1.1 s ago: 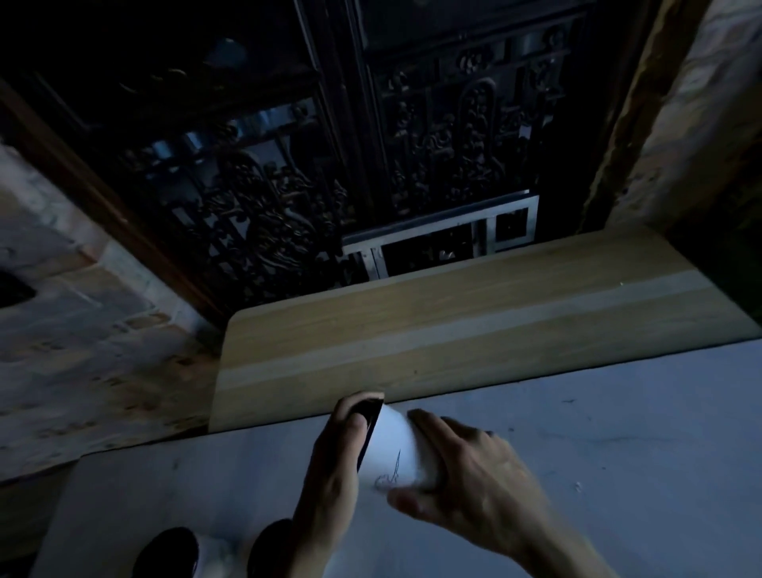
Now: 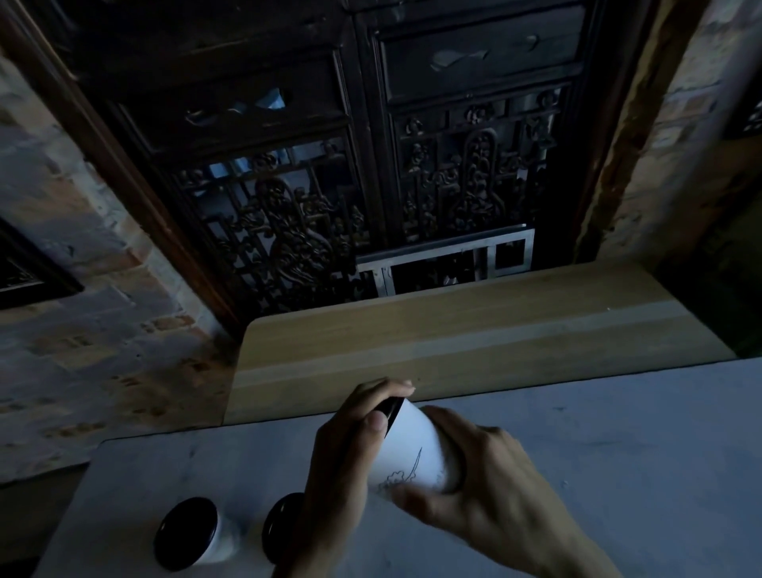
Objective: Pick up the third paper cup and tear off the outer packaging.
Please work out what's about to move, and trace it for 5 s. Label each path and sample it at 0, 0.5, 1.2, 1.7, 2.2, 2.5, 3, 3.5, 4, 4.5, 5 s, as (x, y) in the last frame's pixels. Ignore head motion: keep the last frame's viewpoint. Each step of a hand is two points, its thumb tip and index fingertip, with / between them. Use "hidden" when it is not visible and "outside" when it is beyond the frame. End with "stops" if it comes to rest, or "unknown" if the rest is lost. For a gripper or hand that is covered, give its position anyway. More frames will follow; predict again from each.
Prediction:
white printed paper cup with black lid: (419, 455) (411, 461) (422, 458) (422, 469) (423, 484) (430, 495) (425, 490) (429, 498) (418, 457) (471, 448) (479, 461)
right hand: (387, 493)/(404, 410) (382, 529)/(404, 403) (397, 506)/(419, 396) (400, 504)/(419, 409) (417, 493)/(417, 426) (427, 498)/(422, 427) (419, 508)/(424, 429) (423, 510)/(417, 438) (454, 549)/(447, 426) (468, 449)/(455, 382) (487, 443)/(461, 401)

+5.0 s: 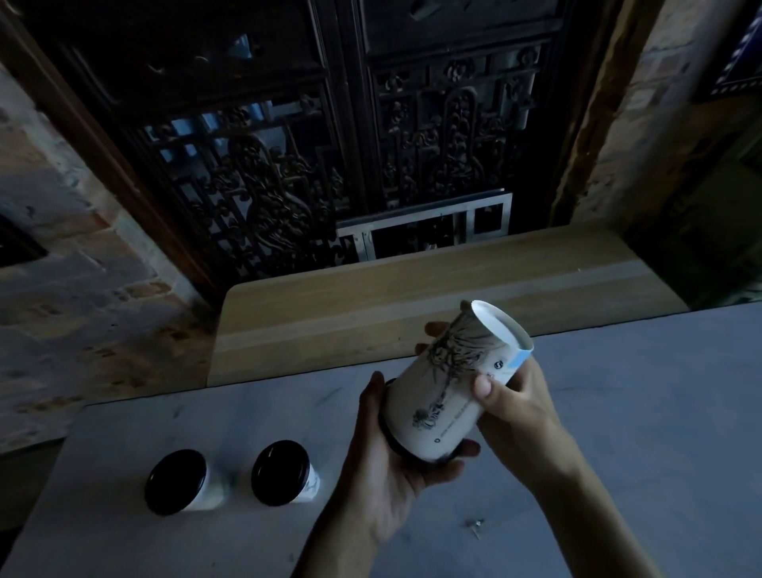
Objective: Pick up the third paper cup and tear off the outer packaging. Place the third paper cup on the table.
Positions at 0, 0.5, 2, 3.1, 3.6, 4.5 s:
white printed paper cup with black lid: (454, 384) (452, 376) (469, 379) (459, 378) (412, 379) (400, 456)
left hand: (390, 375)/(454, 393) (391, 374)/(450, 386) (416, 393)/(444, 373) (425, 408)/(420, 363) (390, 391)/(392, 375) (377, 456)/(380, 446)
right hand: (460, 358)/(438, 331) (461, 352)/(449, 325) (475, 370)/(472, 326) (459, 359)/(461, 336) (392, 445)/(403, 373) (423, 438)/(412, 443)

